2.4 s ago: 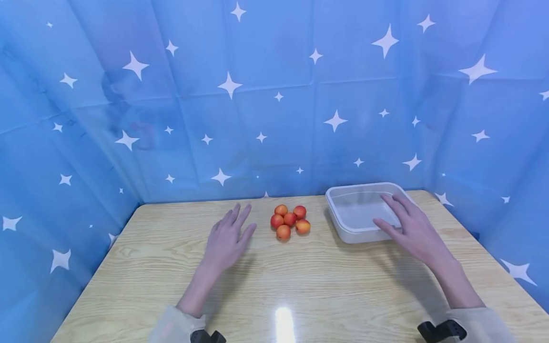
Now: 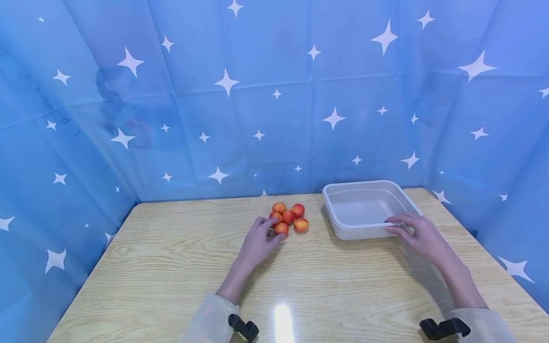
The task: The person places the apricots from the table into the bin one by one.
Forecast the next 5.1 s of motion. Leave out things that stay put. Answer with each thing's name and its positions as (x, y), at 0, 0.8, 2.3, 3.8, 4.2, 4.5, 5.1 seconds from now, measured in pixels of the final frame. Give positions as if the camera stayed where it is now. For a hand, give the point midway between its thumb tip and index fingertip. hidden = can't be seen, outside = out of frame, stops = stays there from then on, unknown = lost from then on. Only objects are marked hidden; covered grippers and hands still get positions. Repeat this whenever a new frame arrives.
orange-red apricot: (281, 230) (281, 229) (296, 210) (336, 207) (343, 211) (344, 214) (344, 220)
left hand: (289, 229) (288, 229) (305, 211) (344, 209) (351, 212) stops

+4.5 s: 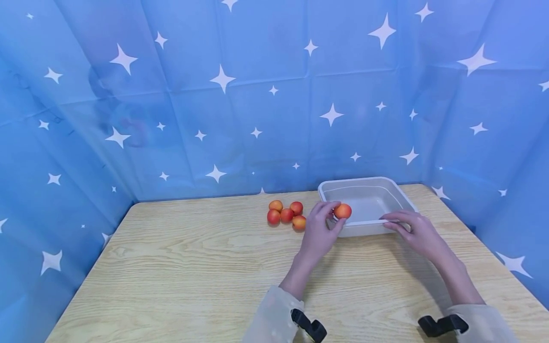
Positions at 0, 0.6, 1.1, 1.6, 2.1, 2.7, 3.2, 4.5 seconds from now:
left hand: (350, 211) (351, 212) (345, 209) (330, 207) (317, 207) (310, 212) (310, 219) (312, 218)

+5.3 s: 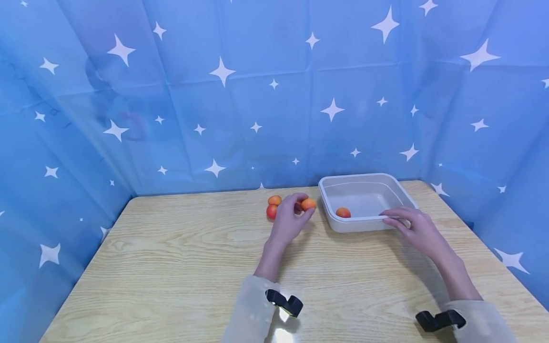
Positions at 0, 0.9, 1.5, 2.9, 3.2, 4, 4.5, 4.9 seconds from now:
yellow-orange apricot: (308, 205) (328, 200) (342, 205) (362, 215) stops
left hand: (318, 204) (337, 200) (349, 205) (349, 206) (344, 205) (322, 206) (307, 205) (294, 202)

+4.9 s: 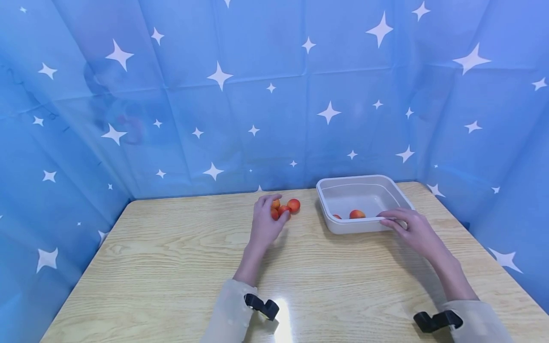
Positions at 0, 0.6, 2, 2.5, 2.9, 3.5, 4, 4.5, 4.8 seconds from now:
red-orange apricot: (274, 213) (271, 213) (270, 211) (274, 207) (282, 204) (297, 201) (314, 201) (334, 205) (340, 207)
left hand: (291, 204) (282, 210) (280, 210) (284, 206) (292, 202) (306, 200) (324, 201) (343, 205) (348, 207)

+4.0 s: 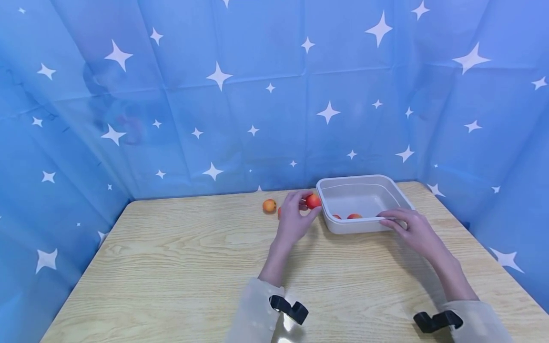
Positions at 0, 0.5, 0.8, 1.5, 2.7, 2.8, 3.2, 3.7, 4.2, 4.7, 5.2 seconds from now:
red-orange apricot: (313, 201) (333, 205) (338, 207) (368, 209) stops
left hand: (323, 201) (343, 205) (348, 207) (344, 205) (313, 202) (310, 201) (300, 202) (296, 209) stops

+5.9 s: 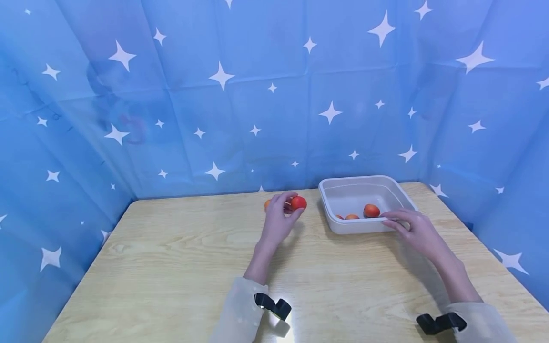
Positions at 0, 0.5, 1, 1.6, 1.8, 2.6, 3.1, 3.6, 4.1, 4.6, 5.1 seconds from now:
red apricot: (298, 203) (309, 204) (321, 204) (341, 212) (341, 218) stops
left hand: (307, 203) (318, 203) (330, 204) (343, 206) (343, 206) (321, 204) (305, 200) (288, 200) (283, 207) (283, 209) unknown

